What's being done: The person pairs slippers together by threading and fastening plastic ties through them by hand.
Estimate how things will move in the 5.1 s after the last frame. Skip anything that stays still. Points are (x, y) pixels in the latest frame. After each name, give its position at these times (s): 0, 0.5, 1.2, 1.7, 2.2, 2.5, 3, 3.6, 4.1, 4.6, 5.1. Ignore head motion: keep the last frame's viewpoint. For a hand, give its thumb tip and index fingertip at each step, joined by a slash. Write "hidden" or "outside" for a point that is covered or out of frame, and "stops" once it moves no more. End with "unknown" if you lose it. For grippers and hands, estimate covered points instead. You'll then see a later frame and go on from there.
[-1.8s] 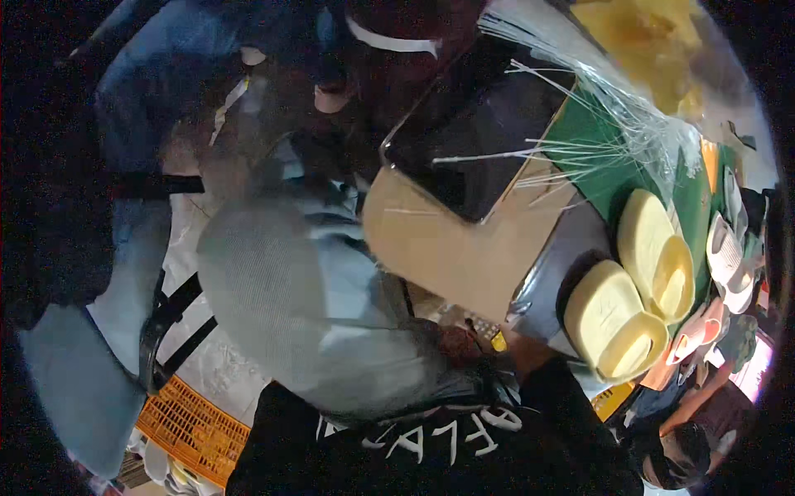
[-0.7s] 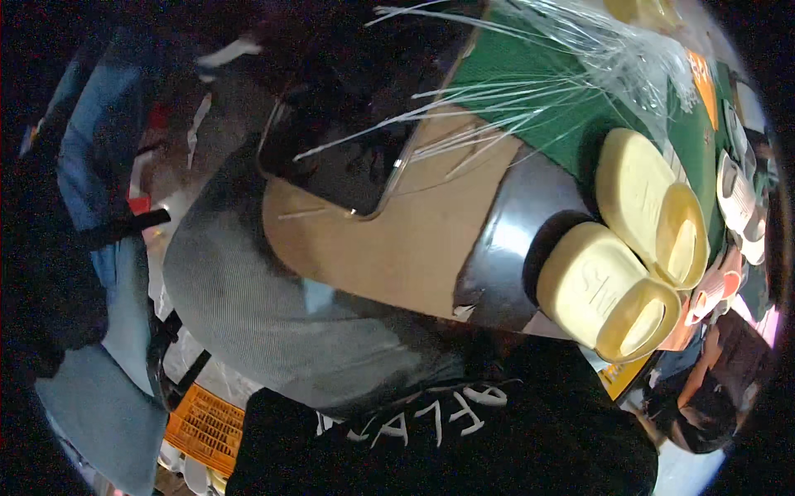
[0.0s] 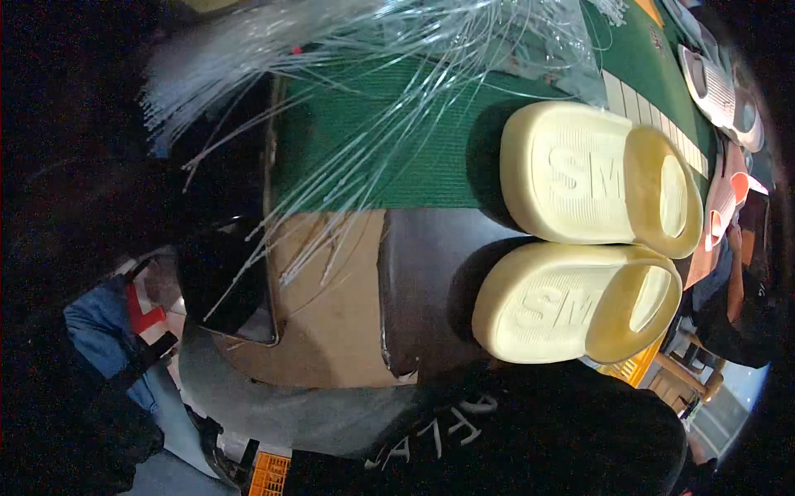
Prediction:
wad of scrap paper and plastic ties: hidden hidden hidden (603, 452) (540, 453) (495, 446) (436, 357) (439, 330) (424, 391) (491, 392) (454, 421)
right hand: (434, 355)/(433, 351) (419, 303)/(418, 298) (451, 335)/(454, 328) (605, 458)/(591, 454) (547, 474)/(522, 465) (517, 440)/(509, 452) (459, 402)/(436, 400) (444, 358)/(424, 299) (443, 399)/(449, 383) (475, 415)/(449, 385) (451, 425)/(439, 405)

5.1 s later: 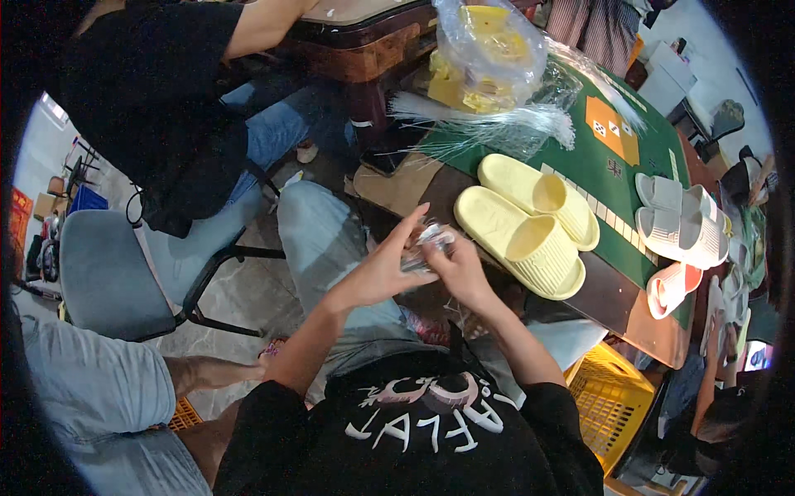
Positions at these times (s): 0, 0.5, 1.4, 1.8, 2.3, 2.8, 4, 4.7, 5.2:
wad of scrap paper and plastic ties: (429, 243) (576, 141) (473, 22) hidden hidden hidden hidden hidden hidden
thin clear plastic tie: hidden hidden hidden hidden hidden hidden hidden (561, 152) (578, 170)
left hand: (431, 282)/(427, 210) (392, 170)/(399, 147) (454, 46)/(449, 60) (459, 27)/(460, 18) (459, 20)/(463, 11) (452, 34)/(458, 24) (453, 55)/(433, 15) (530, 225)/(536, 210) (527, 227)/(534, 216)
right hand: (426, 245)/(425, 241) (573, 112)/(570, 114) (463, 22)/(463, 26) (440, 47)/(434, 45) (452, 35)/(458, 32) (452, 46)/(460, 46) (524, 24)/(520, 15) (560, 154)/(564, 162) (582, 168)/(582, 172)

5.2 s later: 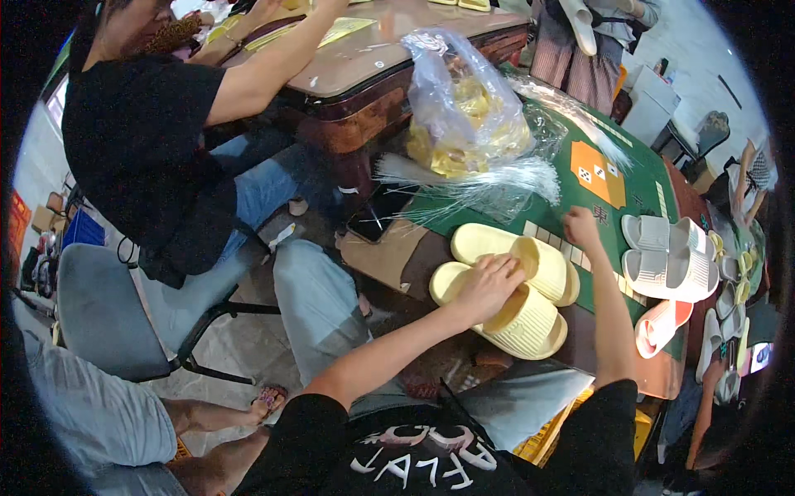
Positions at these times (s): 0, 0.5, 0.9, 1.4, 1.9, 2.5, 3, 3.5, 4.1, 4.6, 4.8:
thin clear plastic tie: (563, 219) (566, 260) (566, 315) (572, 312) (565, 296) (559, 282) (554, 284) (572, 280) (553, 355) (533, 317) (543, 319)
left hand: (511, 285)/(518, 274) (529, 284)/(533, 269) (548, 328)/(543, 320) (559, 334)/(557, 331) (436, 247)/(434, 246) (521, 255)/(525, 256) (524, 252)/(528, 250) (520, 255)/(522, 253) (470, 296)/(463, 293) (479, 286)/(472, 289) (424, 276)/(413, 272)
right hand: (566, 217)/(567, 221) (646, 283)/(640, 285) (575, 308)/(574, 312) (599, 280)/(592, 248) (598, 300)/(594, 283) (561, 285)/(556, 274) (553, 283)/(551, 283) (576, 288)/(574, 281) (555, 348)/(551, 347) (538, 311)/(536, 304) (546, 316)/(544, 310)

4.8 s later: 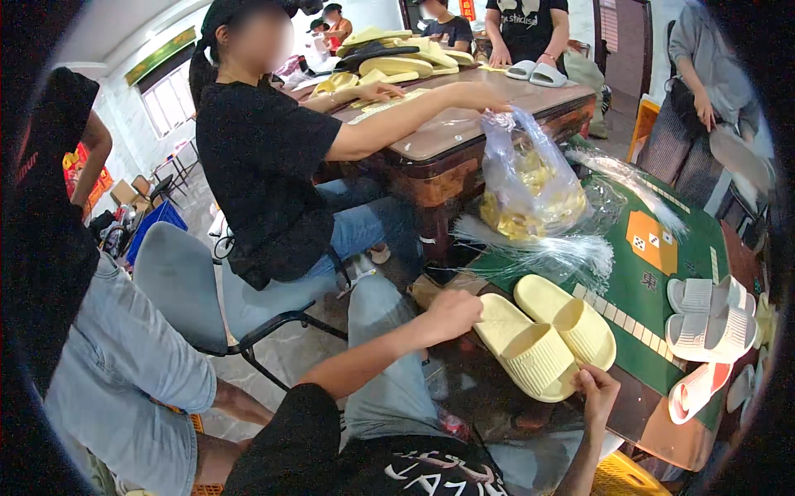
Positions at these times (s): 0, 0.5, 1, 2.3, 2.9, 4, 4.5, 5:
thin clear plastic tie: (578, 372) (573, 380) (560, 382) (616, 359) (607, 351) (589, 340) stops
left hand: (478, 319)/(470, 315) (505, 316)/(504, 323) (547, 351)/(553, 349) (615, 354)/(606, 356) (614, 338)/(610, 339) (594, 326)/(587, 338) (592, 328)/(590, 327) (592, 332)/(587, 332)
right hand: (583, 372)/(582, 367) (578, 378)/(576, 374) (563, 388)/(567, 375) (614, 370)/(616, 371) (603, 358)/(598, 359) (589, 346)/(587, 346) (586, 347)/(588, 338) (586, 346)/(588, 339)

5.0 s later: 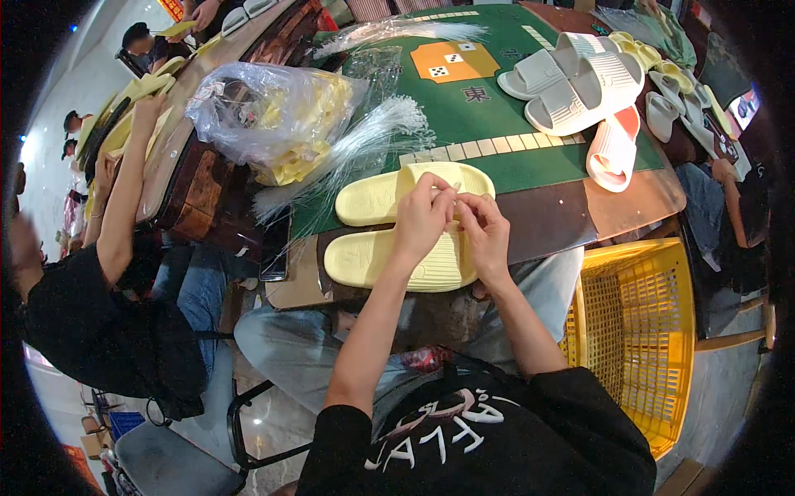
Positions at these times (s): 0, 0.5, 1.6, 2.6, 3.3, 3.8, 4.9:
pale yellow slipper: (404, 260) (404, 260) (404, 260) (430, 281) (203, 57) (185, 84) hidden
pale yellow slipper: (407, 193) (407, 193) (407, 193) (427, 210) (128, 83) (154, 99) hidden
left hand: (453, 190)/(448, 192) (461, 191)/(454, 195) (390, 218)/(388, 195) (430, 243)/(432, 233) (171, 47)/(169, 42) (247, 110)/(248, 88) (429, 231)/(423, 208)
right hand: (459, 206)/(456, 198) (466, 199)/(461, 200) (483, 206)/(486, 198) (494, 237)/(492, 217) (523, 225)/(522, 222) (516, 231)/(517, 226) (550, 118)/(568, 125)

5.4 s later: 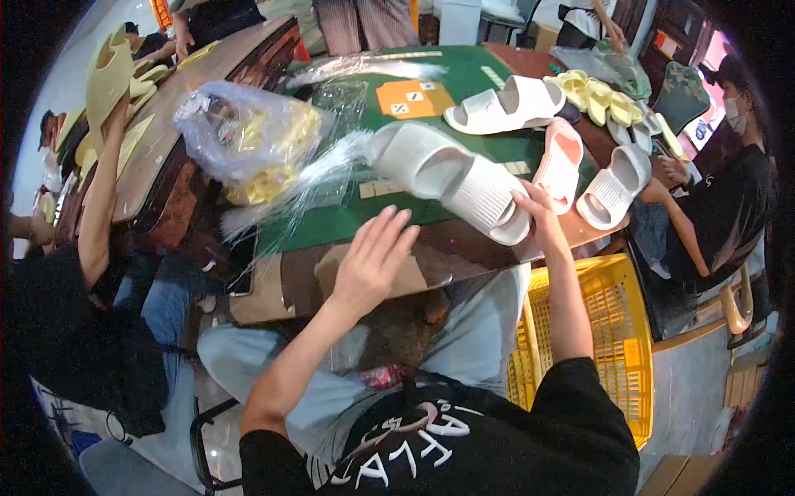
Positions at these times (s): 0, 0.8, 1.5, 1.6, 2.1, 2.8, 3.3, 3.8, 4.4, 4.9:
light grey slipper: (482, 198) (405, 228) (368, 213) stops
light grey slipper: (416, 155) (374, 284) (368, 262) stops
thin clear plastic tie: hidden hidden (395, 174) (409, 170) (401, 191) (384, 239) (413, 206) (420, 210) (450, 218) (448, 220)
left hand: (401, 256)/(411, 228) (394, 289)/(382, 257) (352, 246)/(348, 211) (360, 246)/(359, 218) (351, 246)/(355, 223) (337, 264)/(341, 262) (346, 205)/(344, 209) (374, 212)/(376, 212) (285, 240)/(284, 243) (330, 228)/(329, 222)
right hand: (516, 194)/(510, 182) (455, 195)/(449, 196) (404, 173)/(409, 175) (423, 164)/(424, 169) (515, 167)/(510, 170) (414, 227)/(410, 234) (421, 213)/(418, 201) (427, 210)/(427, 206) (479, 207)/(472, 199) (468, 218)/(459, 212)

